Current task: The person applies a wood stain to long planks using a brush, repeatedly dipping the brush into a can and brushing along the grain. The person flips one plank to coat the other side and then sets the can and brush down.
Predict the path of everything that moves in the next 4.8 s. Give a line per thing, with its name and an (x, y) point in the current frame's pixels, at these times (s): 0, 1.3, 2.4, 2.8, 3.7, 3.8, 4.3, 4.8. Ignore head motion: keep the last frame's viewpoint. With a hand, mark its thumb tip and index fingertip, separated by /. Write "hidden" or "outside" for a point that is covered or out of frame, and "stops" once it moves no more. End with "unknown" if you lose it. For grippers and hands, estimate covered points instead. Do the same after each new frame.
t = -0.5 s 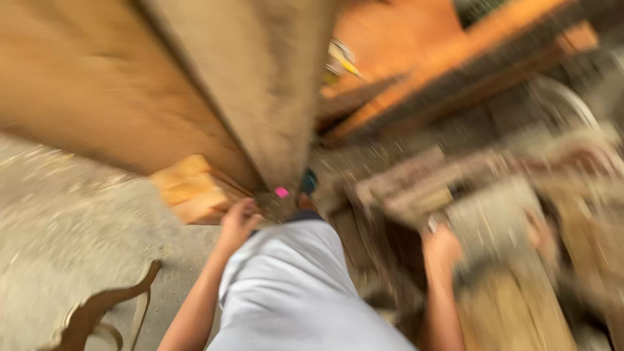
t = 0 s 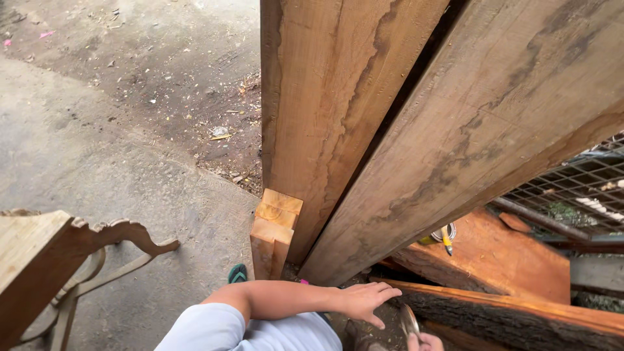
round metal can lid: (409, 321) (397, 261) (390, 246) (415, 254) (474, 211) (473, 211) (469, 224) (469, 224)
yellow-handled paintbrush: (446, 237) (446, 237) (446, 237) (451, 209) (530, 248) (532, 246) (477, 225) (461, 240)
left hand: (379, 328)/(397, 290) (404, 283)/(391, 240) (405, 269)/(389, 231) (429, 276)/(417, 232) (474, 226)/(478, 195) (474, 225)/(476, 192) (410, 302)/(401, 274) (249, 292)/(228, 293)
right hand: (404, 322)/(414, 325) (427, 253)/(429, 257) (456, 243)/(461, 246) (451, 225)/(445, 233) (520, 278)/(508, 275) (521, 275)/(509, 272) (479, 228)/(472, 227) (429, 260)/(428, 273)

